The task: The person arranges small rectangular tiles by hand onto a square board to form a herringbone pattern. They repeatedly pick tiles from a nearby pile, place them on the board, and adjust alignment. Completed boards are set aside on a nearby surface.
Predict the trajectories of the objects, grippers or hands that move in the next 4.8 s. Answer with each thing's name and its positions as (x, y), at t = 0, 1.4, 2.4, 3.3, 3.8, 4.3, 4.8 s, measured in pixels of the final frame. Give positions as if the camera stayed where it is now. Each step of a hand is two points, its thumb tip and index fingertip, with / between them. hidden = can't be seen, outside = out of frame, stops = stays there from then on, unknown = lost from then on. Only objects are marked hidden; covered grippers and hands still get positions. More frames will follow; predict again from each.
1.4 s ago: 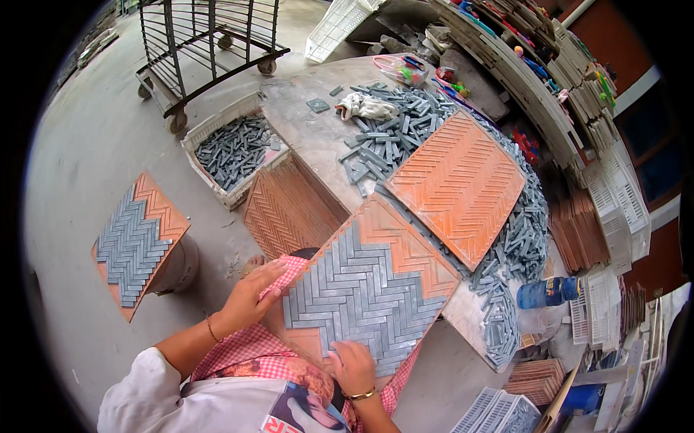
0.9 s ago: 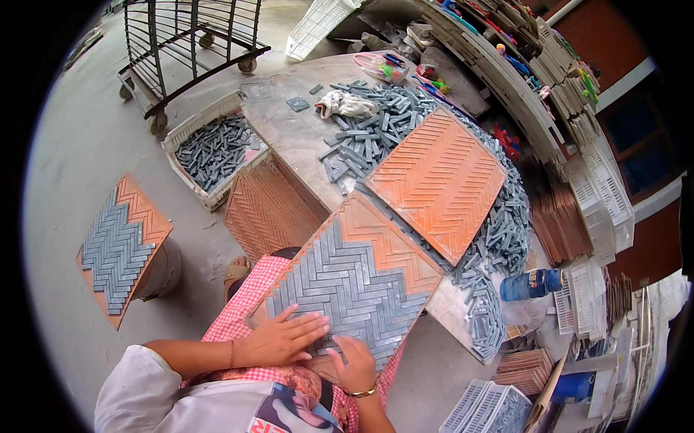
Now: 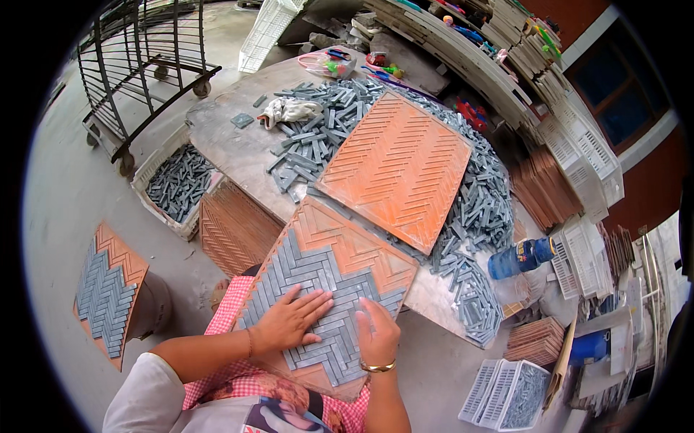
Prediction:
left hand: (323, 341)/(331, 302) (323, 372)/(344, 344) (319, 387)/(345, 359) (334, 373)/(346, 334) (348, 360)/(358, 322) (361, 349)/(370, 314) (360, 312)/(367, 274)
right hand: (360, 314)/(365, 302) (326, 391)/(335, 368) (353, 385)/(373, 364) (350, 352)/(387, 320) (370, 333)/(397, 303) (371, 311)/(398, 283) (365, 313)/(393, 279)

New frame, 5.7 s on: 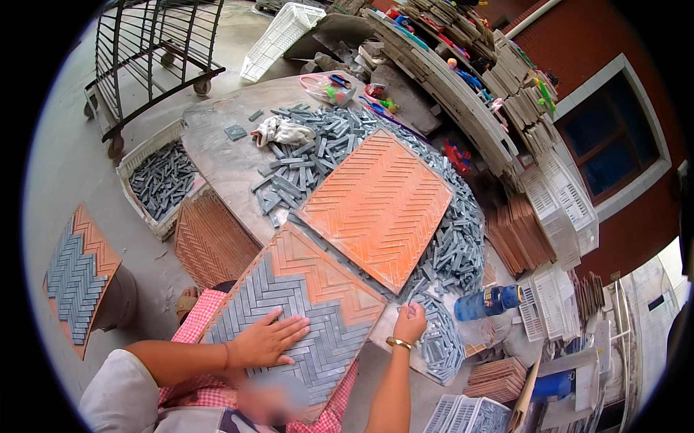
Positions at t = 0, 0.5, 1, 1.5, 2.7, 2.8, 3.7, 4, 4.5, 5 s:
small gray rectangular tile: (409, 309) (374, 340) (329, 404) (315, 405) hidden hidden hidden hidden hidden hidden
small gray rectangular tile: hidden hidden hidden hidden (416, 310) (417, 310) (275, 389) (272, 388) hidden hidden
left hand: (296, 361)/(306, 328) (279, 371)/(289, 336) (268, 375)/(284, 346) (266, 374)/(281, 349) (275, 401)/(300, 393) (271, 398)/(296, 389) (221, 352)/(233, 341) (219, 354)/(229, 344) (243, 392)/(259, 391) (249, 393)/(269, 392)
right hand: (400, 305)/(406, 303) (372, 345)/(372, 339) (334, 410)/(333, 401) (317, 409)/(326, 398) (412, 319)/(418, 318) (411, 318)/(418, 316) (287, 391)/(285, 385) (283, 388)/(286, 382) (351, 373)/(354, 373) (420, 351)/(425, 351)

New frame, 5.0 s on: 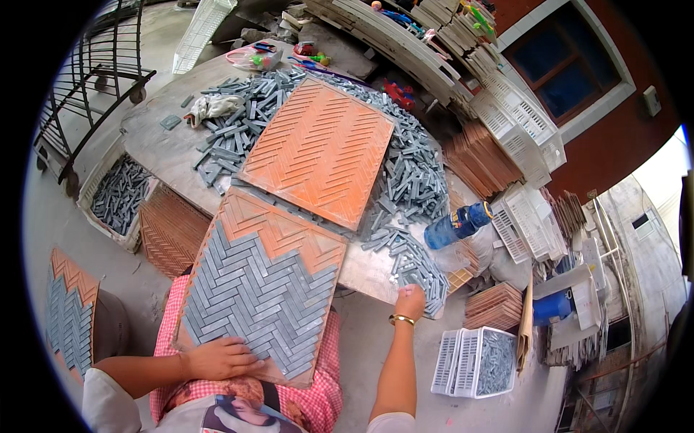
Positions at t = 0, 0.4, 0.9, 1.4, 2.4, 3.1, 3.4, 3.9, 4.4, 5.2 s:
small gray rectangular tile: (407, 284) (350, 295) (238, 346) (222, 344) hidden hidden hidden hidden hidden hidden
small gray rectangular tile: hidden hidden hidden hidden hidden hidden (367, 241) (318, 257) (305, 258) (306, 262)
left hand: (240, 371)/(258, 364) (242, 373)/(259, 366) (181, 337)/(182, 326) (204, 356)/(208, 349) (220, 363)/(228, 333) (271, 282)/(270, 244) stops
right hand: (402, 290)/(407, 290) (356, 307)/(357, 298) (251, 349)/(248, 344) (229, 341)/(227, 336) (286, 333)/(286, 329) (339, 266)/(340, 263) (363, 244)/(371, 242) (329, 266)/(329, 258) (309, 267)/(305, 252) (370, 226)/(383, 228)

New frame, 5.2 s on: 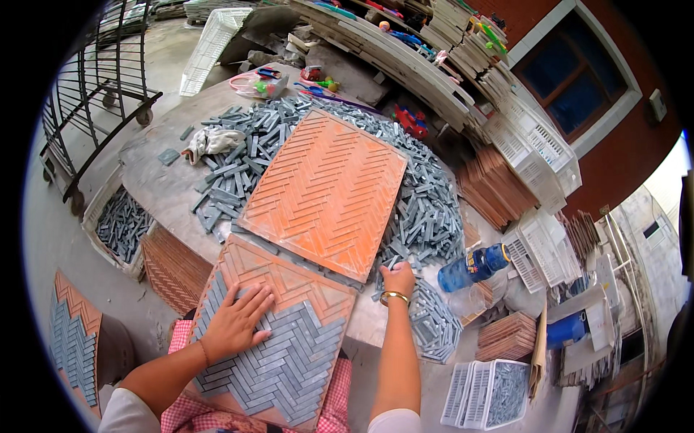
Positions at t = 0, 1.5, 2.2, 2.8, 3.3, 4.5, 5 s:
small gray rectangular tile: (391, 264) (283, 293) hidden hidden hidden hidden hidden
small gray rectangular tile: hidden hidden hidden (399, 312) (351, 309) (254, 274) (253, 272)
left hand: (271, 334)/(271, 296) (231, 364)/(225, 335) (286, 325)/(290, 298) (283, 339)/(283, 304) (287, 341)/(286, 306) (293, 343)/(290, 315) (294, 340)/(291, 310)
right hand: (381, 270)/(395, 272) (288, 301)/(280, 281) (324, 284)/(320, 270) (394, 308)/(399, 305) (355, 321)/(347, 314) (255, 279)/(265, 280) (253, 276)/(255, 272)

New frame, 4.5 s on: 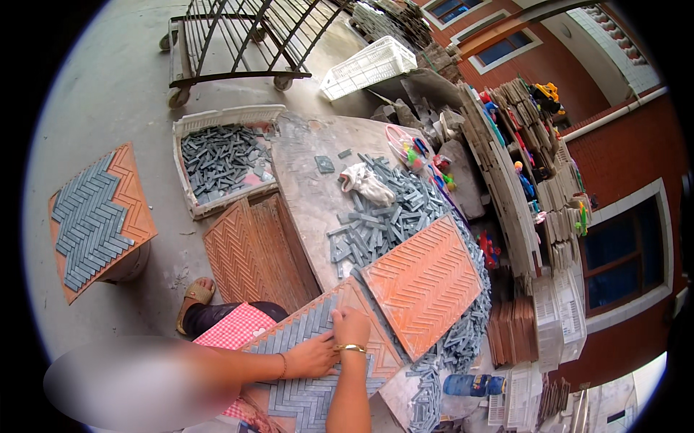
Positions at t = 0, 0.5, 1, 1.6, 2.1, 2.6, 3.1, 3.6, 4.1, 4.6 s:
orange template board with gray herringbone tiles: (322, 363) (322, 363) (322, 363) (315, 357) (316, 358) (291, 358) (262, 314) (257, 313) stops
left hand: (335, 374)/(344, 353) (337, 373)/(349, 350) (329, 330)/(343, 301) (293, 356)/(310, 326) (251, 384)/(267, 357) (185, 343)/(202, 331) (180, 308)/(199, 313) (174, 306)/(189, 315) (173, 310)/(183, 324) (174, 311)/(182, 324)
right hand: (334, 311)/(340, 316) (334, 308)/(337, 306) (386, 351)/(385, 347) (337, 412)/(337, 405) (334, 413)/(325, 401) (300, 420)/(282, 400) (277, 419)/(259, 409) (279, 322)/(304, 291) (300, 313)/(296, 294) (296, 297)/(292, 287)

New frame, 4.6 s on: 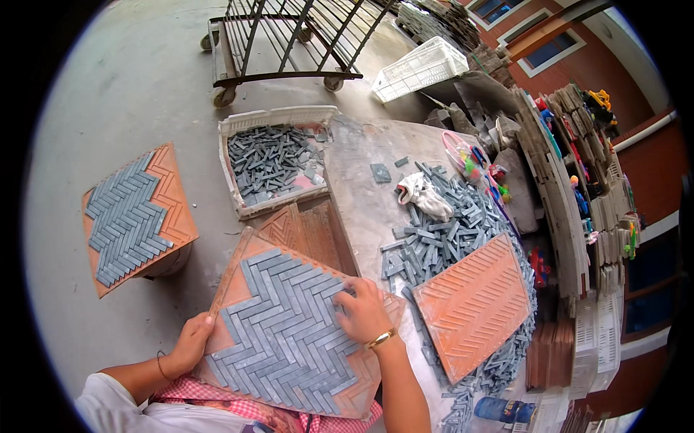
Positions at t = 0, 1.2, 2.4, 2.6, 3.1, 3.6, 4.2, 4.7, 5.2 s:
small gray rectangular tile: (339, 302) (303, 368) (312, 378) (311, 380) (313, 370) (300, 352) (291, 342) (291, 350) (286, 350)
small gray rectangular tile: hidden hidden (329, 387) (327, 387) (335, 370) (360, 329) (342, 317) stops
left hand: (211, 317)/(218, 330) (302, 365)/(304, 377) (317, 381)/(327, 382) (316, 382)/(327, 383) (311, 375)/(313, 373) (295, 360)/(297, 358) (286, 353)/(289, 352) (286, 358)/(289, 359) (284, 359)/(287, 360)
right hand: (342, 312)/(339, 302) (404, 326)/(413, 321) (322, 387)/(320, 381) (321, 387)/(320, 382) (326, 372)/(332, 367) (369, 336)/(355, 328) (346, 329)/(354, 320) (352, 330)/(356, 322) (321, 344)/(333, 323)

